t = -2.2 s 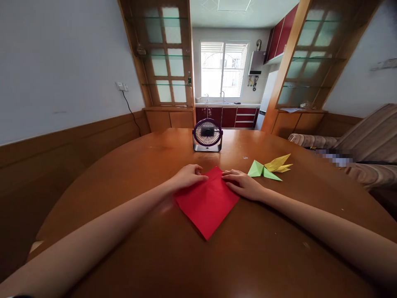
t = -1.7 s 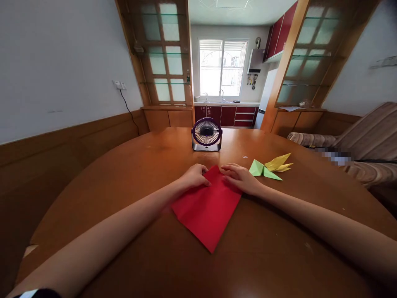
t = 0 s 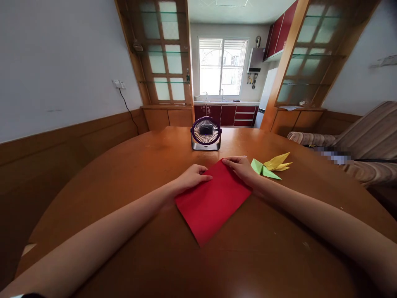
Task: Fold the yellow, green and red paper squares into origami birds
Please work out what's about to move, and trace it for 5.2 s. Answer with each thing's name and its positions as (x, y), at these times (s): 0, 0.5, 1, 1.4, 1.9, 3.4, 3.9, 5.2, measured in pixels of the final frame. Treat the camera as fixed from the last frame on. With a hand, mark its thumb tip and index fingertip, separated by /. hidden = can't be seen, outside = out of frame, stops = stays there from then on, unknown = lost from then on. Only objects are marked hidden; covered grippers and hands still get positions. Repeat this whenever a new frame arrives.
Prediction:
red paper sheet: (212, 198) (214, 189) (214, 184) (214, 183) (213, 183) (203, 185) stops
left hand: (214, 178)/(213, 179) (196, 177)/(194, 179) (189, 174)/(186, 171) (188, 174)/(185, 167) (187, 172)/(184, 167) (181, 173)/(184, 170) (195, 179)/(202, 177) (205, 190)/(194, 170)

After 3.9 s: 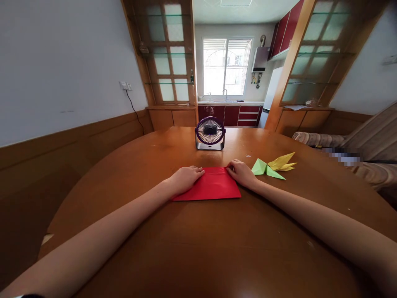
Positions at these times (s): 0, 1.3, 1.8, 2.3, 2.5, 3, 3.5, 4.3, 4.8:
left hand: (199, 177)/(206, 175) (208, 188)/(197, 169) (199, 185)/(191, 168) (205, 190)/(195, 171) unknown
right hand: (228, 168)/(228, 170) (213, 186)/(215, 173) (209, 196)/(215, 173) (211, 200)/(216, 173) (215, 201)/(218, 174) (215, 200)/(216, 173) (215, 198)/(215, 173) (223, 190)/(222, 175) (226, 186)/(228, 186)

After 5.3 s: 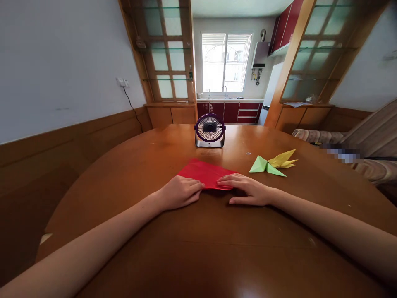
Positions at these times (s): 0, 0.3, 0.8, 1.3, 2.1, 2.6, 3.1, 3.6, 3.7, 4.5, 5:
left hand: (200, 192)/(205, 190) (203, 198)/(208, 197) (204, 189)/(199, 200) (205, 190)/(198, 198) (206, 191)/(212, 190) (206, 192)/(212, 191) (206, 192)/(211, 193) (207, 192)/(212, 192) (206, 191)/(212, 192) (203, 196)/(212, 187) (203, 196)/(212, 189)
right hand: (229, 202)/(217, 186) (229, 191)/(223, 193) (227, 181)/(233, 189) (223, 176)/(220, 168) (225, 179)/(216, 178) stops

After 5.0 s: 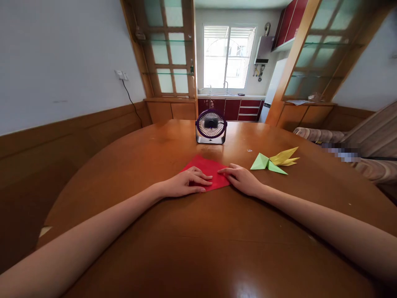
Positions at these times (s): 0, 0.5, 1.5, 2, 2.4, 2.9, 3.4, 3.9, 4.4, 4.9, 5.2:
red paper sheet: (210, 171) (212, 172) (212, 170) (214, 171) (217, 174) (221, 174) (219, 176) (215, 173) (216, 174) (214, 187) (215, 188)
left hand: (204, 192)/(214, 185) (211, 184)/(214, 184) (210, 192)/(213, 187) (209, 193)/(213, 185) (209, 193)/(215, 184) (228, 188)/(213, 180) (217, 193)/(220, 179) (211, 194)/(217, 186) (204, 181)/(205, 185) (197, 177)/(199, 181) (204, 187)/(204, 180)
right hand: (227, 175)/(217, 174) (227, 175)/(217, 174) (222, 196)/(211, 191) (228, 195)/(219, 192) (248, 188)/(243, 189) (251, 180)/(240, 179) (244, 188)/(232, 184) (244, 189)/(232, 183) (239, 199)/(225, 194) (224, 164)/(221, 163) (220, 172)/(221, 164)

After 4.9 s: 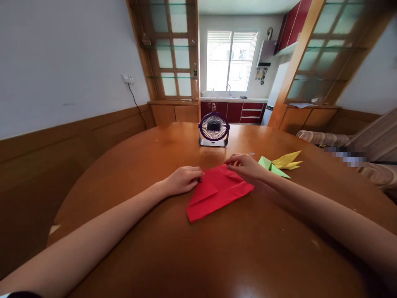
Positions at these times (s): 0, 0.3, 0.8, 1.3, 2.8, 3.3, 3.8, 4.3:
left hand: (200, 180)/(202, 183) (207, 189)/(207, 182) (202, 184)/(209, 183) (207, 183)/(211, 183) (210, 190)/(215, 181) (209, 190)/(218, 185) (210, 189)/(218, 184) (211, 189)/(215, 175)
right hand: (227, 167)/(224, 166) (223, 174)/(223, 166) (227, 181)/(227, 169) (225, 173)/(231, 165) (230, 194)/(219, 189) (231, 198)/(218, 193) stops

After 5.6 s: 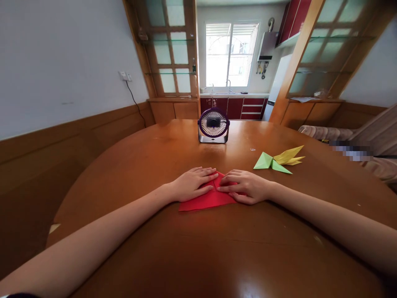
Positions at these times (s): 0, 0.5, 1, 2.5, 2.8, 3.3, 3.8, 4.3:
left hand: (212, 189)/(219, 177) (213, 189)/(219, 175) (214, 181)/(219, 176) (221, 188)/(216, 166) (221, 187)/(217, 168) (221, 190)/(227, 179) (213, 180)/(218, 169) (211, 184)/(218, 178)
right hand: (232, 195)/(218, 194) (232, 194)/(216, 193) (233, 196)/(218, 195) (246, 187)/(238, 189) (256, 191)/(251, 194) (246, 183)/(238, 183) (241, 190)/(233, 189) (236, 190)/(232, 190)

